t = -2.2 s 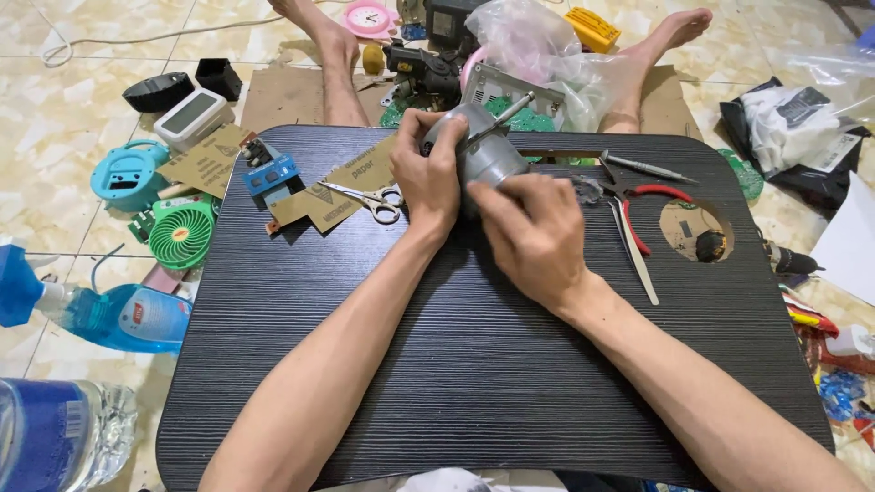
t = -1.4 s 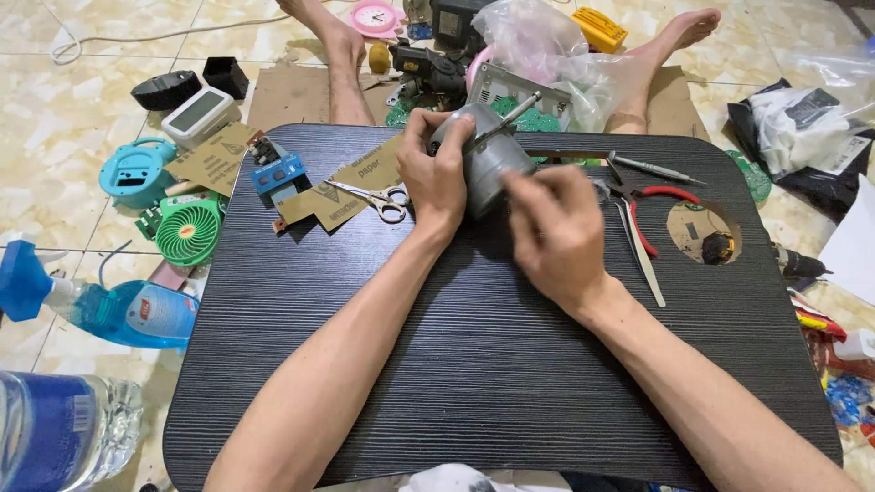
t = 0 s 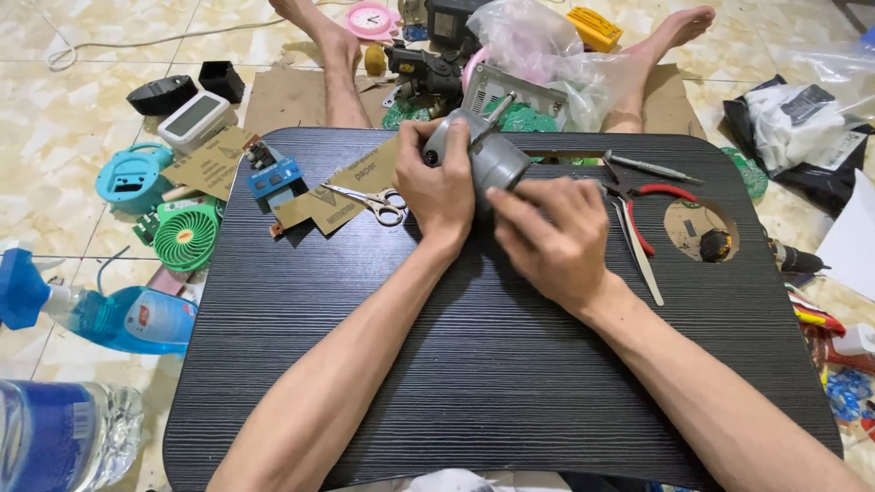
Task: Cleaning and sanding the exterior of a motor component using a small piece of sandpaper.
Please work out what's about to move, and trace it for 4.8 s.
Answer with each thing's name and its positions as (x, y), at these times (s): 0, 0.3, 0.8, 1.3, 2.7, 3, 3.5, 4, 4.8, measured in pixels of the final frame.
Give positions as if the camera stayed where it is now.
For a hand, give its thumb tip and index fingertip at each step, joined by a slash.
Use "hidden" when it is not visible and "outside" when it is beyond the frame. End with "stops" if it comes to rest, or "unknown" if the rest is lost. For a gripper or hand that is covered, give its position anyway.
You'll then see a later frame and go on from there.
grey metal motor with shaft: (479, 154) (477, 158) (481, 169) (479, 170) (479, 169) (479, 171) stops
small piece of sandpaper: (492, 204) (507, 190) (511, 191) (520, 181) (522, 184) (513, 189) (515, 197) (519, 192) (510, 200)
left hand: (464, 122)/(449, 130) (461, 122)/(443, 132) (465, 132)/(437, 128) (465, 134)/(457, 120) (460, 133)/(454, 119) stops
right hand: (503, 204)/(488, 193) (516, 193)/(503, 181) (520, 195)/(507, 182) (530, 189)/(515, 172) (531, 183)/(524, 174) (515, 192)/(508, 183) (518, 196)/(514, 188) (520, 194)/(516, 189) (516, 199)/(508, 193)

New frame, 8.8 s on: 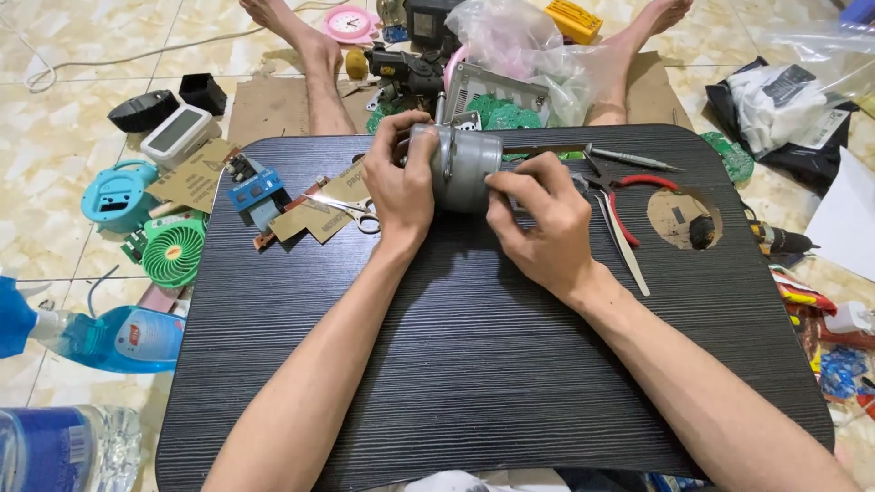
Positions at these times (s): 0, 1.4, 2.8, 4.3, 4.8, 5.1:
small piece of sandpaper: (489, 184) (479, 205) (485, 196) (492, 184) (498, 180) (482, 205)
right hand: (494, 186)/(485, 181) (483, 206)/(476, 203) (489, 197)/(483, 190) (495, 186)/(488, 180) (501, 185)/(494, 178) (486, 206)/(481, 202)

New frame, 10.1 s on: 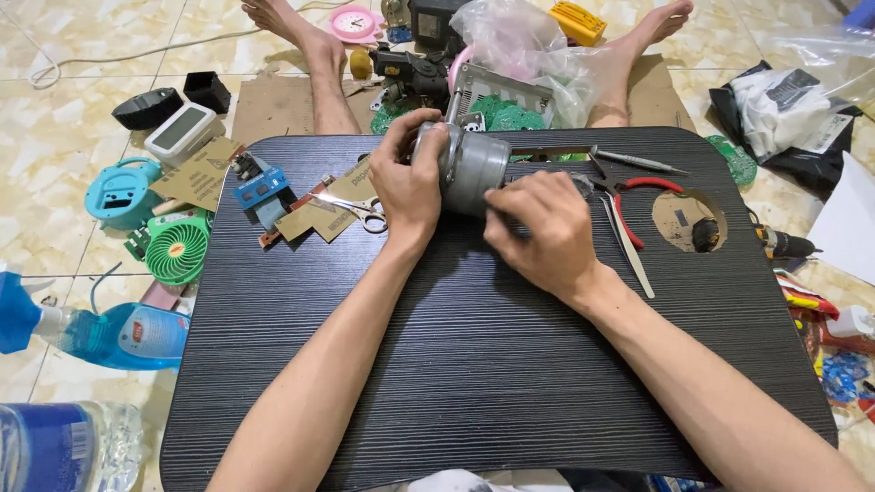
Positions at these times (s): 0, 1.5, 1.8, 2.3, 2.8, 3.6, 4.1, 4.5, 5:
small piece of sandpaper: (489, 202) (501, 194) (504, 183) (498, 184) (499, 182) (494, 195) (490, 203) (498, 188) (495, 189)
right hand: (487, 201)/(489, 196) (500, 197)/(499, 191) (502, 187)/(501, 180) (503, 186)/(495, 180) (504, 185)/(496, 179) (497, 197)/(491, 192) (493, 206)/(489, 204) (499, 192)/(497, 187) (495, 194)/(489, 186)

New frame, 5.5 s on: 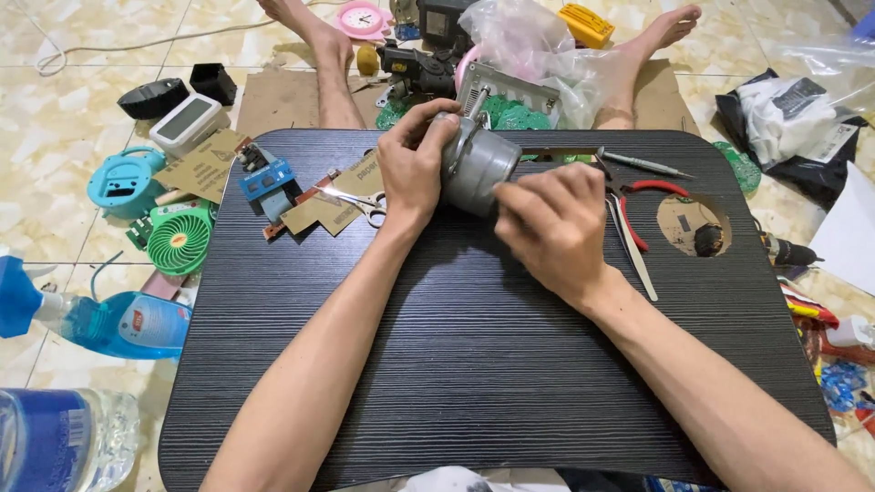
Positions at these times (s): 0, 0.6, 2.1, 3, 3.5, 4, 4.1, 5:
small piece of sandpaper: (498, 195) (513, 174) (485, 210) (509, 181) (496, 194) (505, 184) stops
left hand: (455, 119)/(459, 105) (457, 119)/(461, 105) (456, 118)/(458, 105) (457, 117)/(450, 111) (455, 119)/(448, 116) (491, 133)/(461, 96) stops
right hand: (503, 197)/(494, 189) (520, 177)/(510, 168) (481, 212)/(485, 203) (506, 192)/(504, 184) (491, 204)/(494, 194) (504, 189)/(501, 182) stops

